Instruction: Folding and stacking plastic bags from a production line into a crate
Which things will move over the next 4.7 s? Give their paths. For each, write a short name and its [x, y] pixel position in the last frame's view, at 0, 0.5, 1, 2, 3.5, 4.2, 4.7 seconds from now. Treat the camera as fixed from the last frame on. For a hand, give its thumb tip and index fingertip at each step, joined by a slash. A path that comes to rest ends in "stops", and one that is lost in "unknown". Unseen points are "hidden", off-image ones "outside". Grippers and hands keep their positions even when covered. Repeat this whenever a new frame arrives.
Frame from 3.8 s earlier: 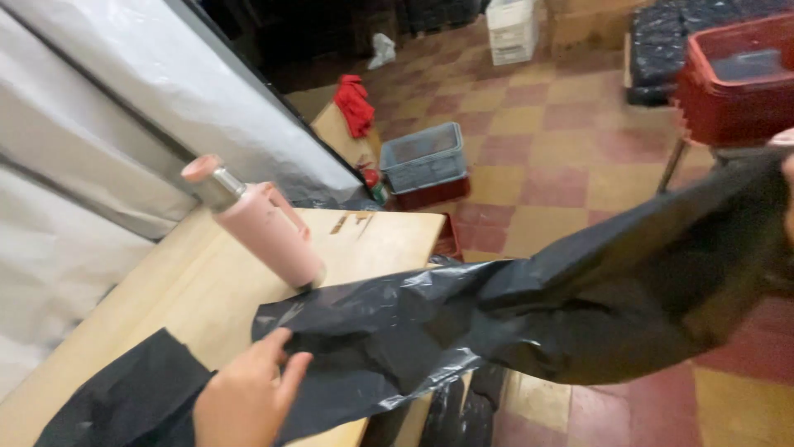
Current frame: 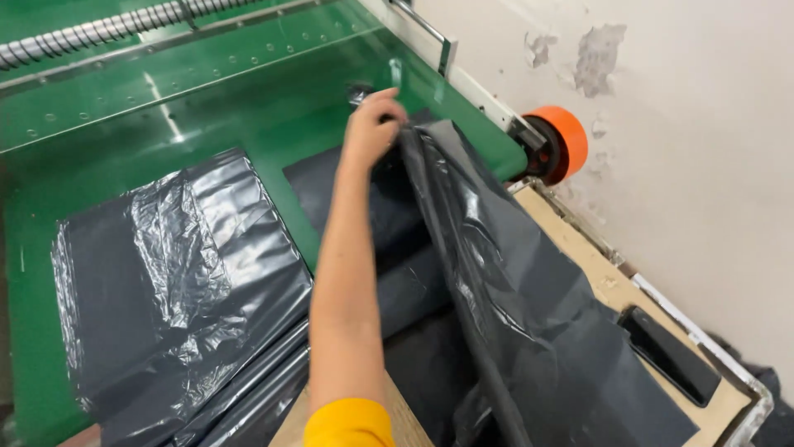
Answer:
loose black plastic bag: [509, 286] [450, 265] [435, 297] [448, 243] hidden hidden hidden
small bundle of black plastic bags: [180, 292] [180, 292] [180, 292] [180, 292] [170, 392] outside outside
left hand: [391, 123]/[402, 120] [380, 135]/[394, 137] [314, 181]/[311, 190] [322, 148]/[312, 153] outside outside outside

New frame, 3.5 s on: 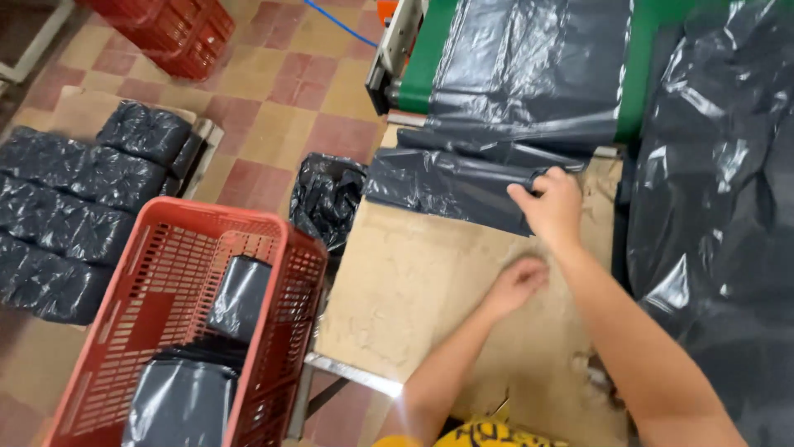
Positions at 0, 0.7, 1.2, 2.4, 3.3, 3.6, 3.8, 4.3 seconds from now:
small bundle of black plastic bags: [515, 106] [481, 253] [480, 282] [473, 296] [504, 247] [488, 276] [485, 294] [475, 302]
left hand: [545, 273]/[547, 268] [443, 420]/[440, 418] [441, 372]/[442, 369] [347, 181]/[358, 188] [480, 205]/[469, 204] [393, 206]/[423, 209] [404, 233]/[398, 223] [456, 321]/[447, 272]
right hand: [510, 188]/[535, 204] [551, 342]/[558, 340] [550, 375]/[575, 349] [630, 271]/[643, 289] [568, 172]/[575, 135] [556, 310]/[543, 298] [548, 356]/[539, 341] [492, 297]/[516, 262]

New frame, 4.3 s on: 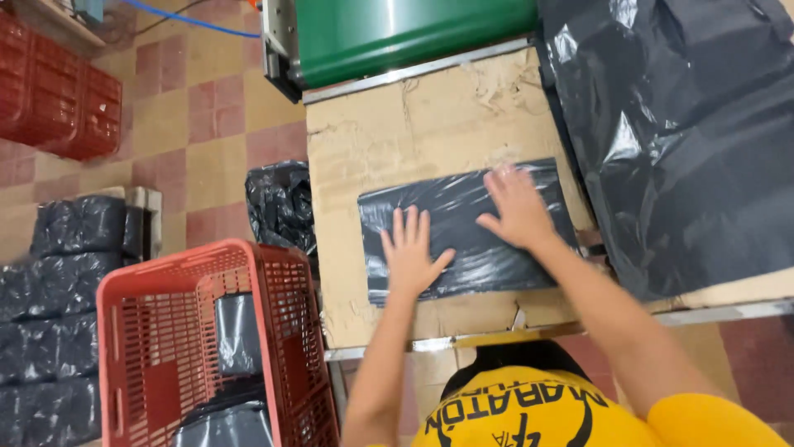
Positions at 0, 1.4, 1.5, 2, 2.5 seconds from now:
large bundle of black plastic bags: [676, 137] [651, 109] [668, 116] [652, 114] [665, 162]
left hand: [454, 254]/[427, 214] [590, 182]/[560, 191] [605, 169]/[578, 177] [605, 197]/[588, 191] [607, 285]/[568, 274]
right hand: [478, 218]/[486, 176] [783, 91]/outside [775, 90]/outside [793, 136]/[782, 124] outside

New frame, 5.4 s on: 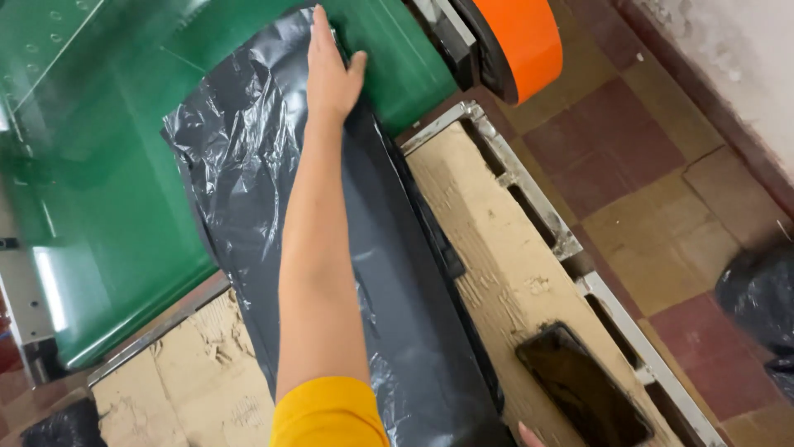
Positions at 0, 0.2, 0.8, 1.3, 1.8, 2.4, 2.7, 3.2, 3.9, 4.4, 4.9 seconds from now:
large bundle of black plastic bags: [372, 248] [342, 246] [317, 330] [222, 306] [183, 340] [206, 328] [214, 396] outside outside outside outside
left hand: [358, 53]/[316, 9] [431, 240]/[435, 245] outside outside outside outside outside outside outside outside outside

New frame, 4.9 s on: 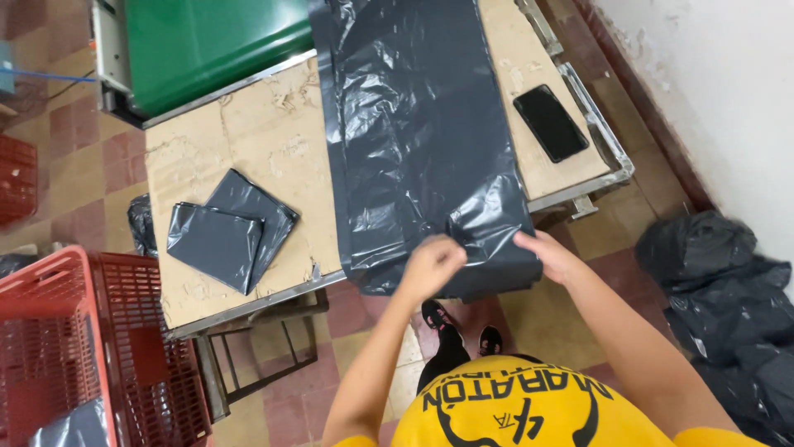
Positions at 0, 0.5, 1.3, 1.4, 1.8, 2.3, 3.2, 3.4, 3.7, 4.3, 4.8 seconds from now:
large bundle of black plastic bags: [422, 143] [434, 159] [415, 124] [420, 111] [423, 114] [419, 113] [399, 109] [399, 111] [399, 111] [399, 111] [408, 118]
left hand: [468, 254]/[463, 264] [348, 234]/[357, 225] [309, 124]/[315, 135] [302, 86]/[300, 106] [342, 63]/[334, 74] [327, 65]/[324, 69] [338, 196]/[331, 207] [368, 202]/[359, 189] [374, 186]/[351, 162] [389, 90]/[374, 69] [377, 78]/[382, 83]
right hand: [510, 234]/[507, 233] [513, 186]/[513, 172] [530, 71]/[523, 71] [518, 53]/[512, 52] [472, 72]/[471, 72] [476, 22]/[468, 25] [512, 163]/[516, 145] [452, 177]/[452, 154] [443, 165]/[451, 126] [393, 73]/[395, 37] [423, 35]/outside

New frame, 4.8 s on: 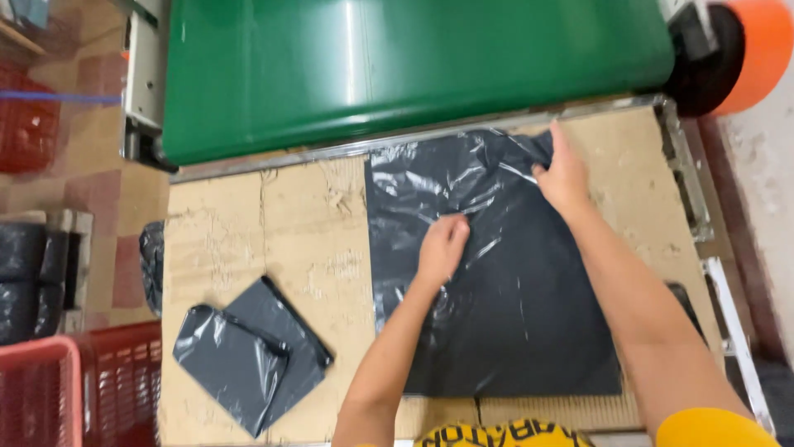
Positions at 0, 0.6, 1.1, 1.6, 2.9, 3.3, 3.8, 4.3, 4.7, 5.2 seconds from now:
large bundle of black plastic bags: [490, 267] [496, 336] [491, 343] [489, 335] [518, 332] [508, 360] [442, 352] [400, 372] [407, 348] [264, 343]
small folded bundle of black plastic bags: [231, 364] [231, 364] [231, 364] [231, 364] [231, 364] [231, 364] [234, 361] [276, 347] [246, 354] hidden
left hand: [467, 222]/[469, 220] [380, 289]/[366, 276] [460, 343]/[437, 299] [400, 405]/[404, 386] [479, 315]/[449, 280] [463, 368]/[461, 351] [166, 340]/[170, 327] [225, 303]/[221, 303] [183, 326]/[189, 316] [192, 326]/[186, 316]
right hand: [534, 167]/[555, 123] [581, 402]/[577, 373] [499, 335]/[516, 297] [463, 424]/[470, 381] [470, 384]/[484, 335] [542, 337]/[518, 303] [448, 356]/[466, 351] [400, 374]/[412, 375] [405, 368]/[421, 368] [272, 330]/[277, 317]

